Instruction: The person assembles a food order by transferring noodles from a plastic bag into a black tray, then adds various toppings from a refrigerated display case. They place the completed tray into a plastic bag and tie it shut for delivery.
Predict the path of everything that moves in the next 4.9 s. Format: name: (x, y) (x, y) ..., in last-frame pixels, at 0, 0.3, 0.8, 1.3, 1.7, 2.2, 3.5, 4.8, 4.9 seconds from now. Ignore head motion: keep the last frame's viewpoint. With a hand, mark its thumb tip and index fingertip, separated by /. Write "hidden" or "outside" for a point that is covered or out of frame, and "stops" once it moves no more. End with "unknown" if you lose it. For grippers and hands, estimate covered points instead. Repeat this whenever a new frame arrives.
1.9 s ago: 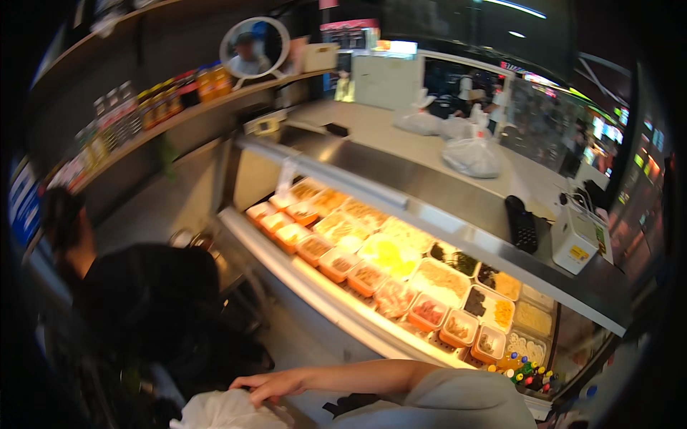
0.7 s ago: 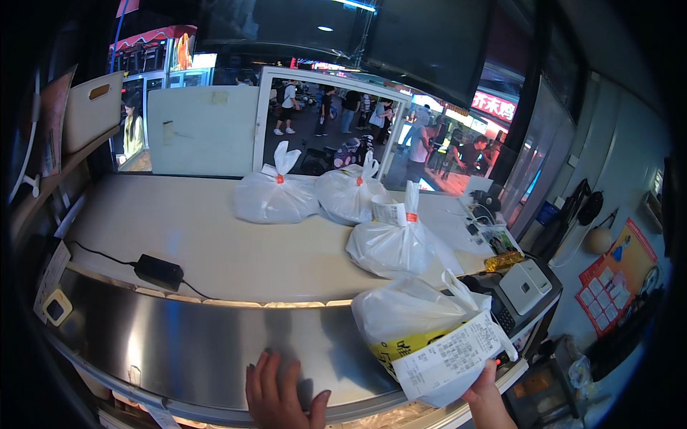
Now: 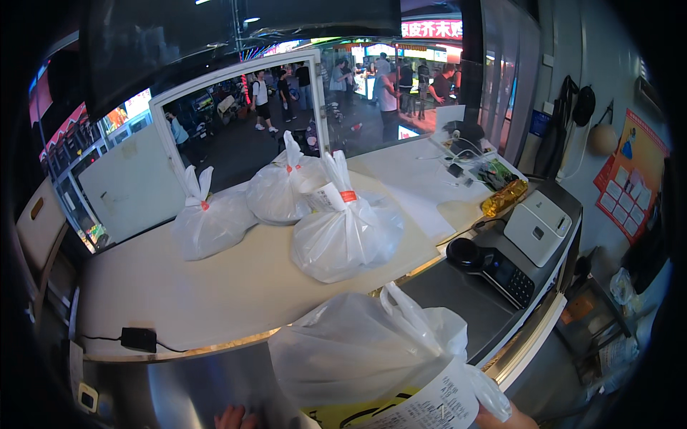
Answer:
white takeout bag with yellow print and long receipt: (370, 365) (379, 359) (270, 301) (203, 276) (189, 287) stops
white takeout bag with red tape: (346, 238) (346, 238) (346, 238) (346, 238) (345, 236) (329, 229) stops
left hand: outside/(249, 411) outside/(251, 416) outside/(255, 412) (282, 428)/(254, 413) (289, 428)/(257, 415) outside unknown
right hand: (478, 373)/(456, 363) (475, 363)/(451, 354) (323, 324)/(304, 311) (213, 304)/(217, 303) (354, 278)/(361, 273) outside unknown

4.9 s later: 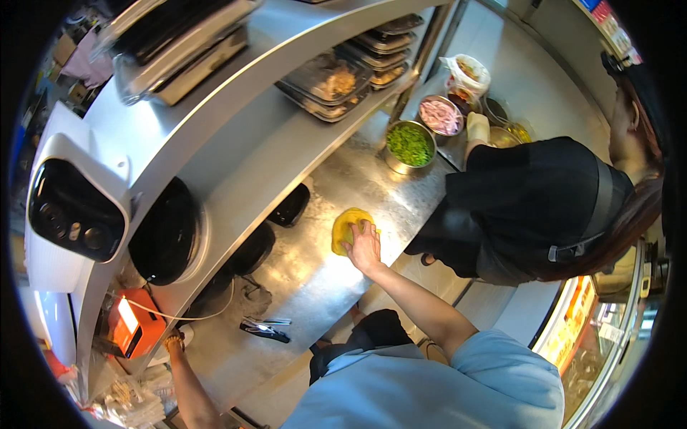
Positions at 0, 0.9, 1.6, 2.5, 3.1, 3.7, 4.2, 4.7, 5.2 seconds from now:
yellow cleaning cloth: (351, 228) (350, 218) (318, 246) (343, 276) (374, 295) (374, 295) hidden hidden hidden
empty black plastic tray: hidden (242, 368) (375, 203) (376, 196) hidden hidden hidden hidden hidden
clear disposable plastic glove: hidden hidden hidden (504, 409) (504, 409) (504, 409) (504, 409) (504, 409) (488, 410)
left hand: (170, 317)/(176, 320) (230, 391)/(230, 389) (358, 234)/(352, 229) (329, 255)/(331, 244) (391, 315)/(390, 320) (482, 332)/(487, 328) (576, 301)/(579, 300) (573, 275)/(579, 274) (563, 328)/(567, 327)
right hand: (345, 239)/(351, 224) (339, 236)/(334, 224) (314, 277)/(312, 263) (403, 399)/(404, 397) (488, 415)/(484, 414) (489, 411)/(484, 411) (483, 412)/(477, 415) (481, 414)/(470, 416) (475, 422)/(466, 421)

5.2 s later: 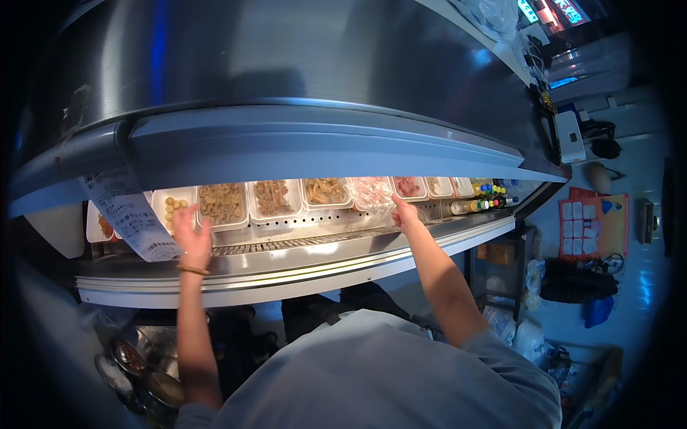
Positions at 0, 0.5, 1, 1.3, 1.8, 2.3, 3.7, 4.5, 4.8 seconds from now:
clear disposable plastic glove: (374, 195) (374, 201) (402, 189) (393, 190) (382, 194) (348, 150) (359, 128) (310, 124) (329, 113)
yellow potato slices: (316, 140) (316, 140) (316, 140) (316, 140) (316, 140) (316, 140) (314, 124) (298, 131) (302, 124)
left hand: (206, 219)/(198, 208) (402, 222)/(398, 206) (409, 212)/(410, 204) (414, 217)/(414, 206) (411, 223)/(410, 219) (284, 256)/(268, 247) (282, 260)/(275, 252) stops
right hand: (395, 195)/(396, 207) (405, 201)/(398, 198) (414, 192)/(399, 181) (403, 182)/(379, 173) (392, 156)/(360, 154) (332, 151)/(327, 150) (345, 127)/(345, 121) (296, 124)/(296, 120) (309, 115)/(310, 113)

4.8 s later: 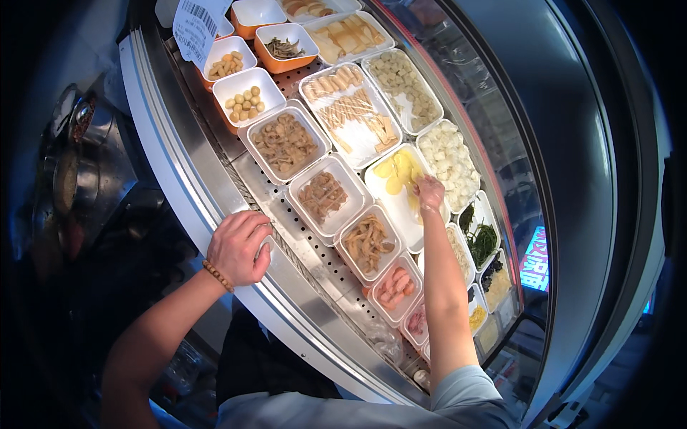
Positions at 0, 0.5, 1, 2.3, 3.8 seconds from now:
clear disposable plastic glove: (429, 193) (412, 184) (416, 206) (400, 317) (283, 330)
yellow potato slices: (406, 174) (399, 171) (406, 178) (416, 196) hidden
left hand: (263, 247)/(266, 234) (261, 247)/(265, 235) (262, 248)/(267, 236) (260, 238)/(263, 226) (232, 300)/(235, 297)
right hand: (415, 176)/(417, 176) (400, 173)/(411, 164) (402, 193)/(405, 188) (419, 298)/(393, 285) (280, 321)/(277, 320)

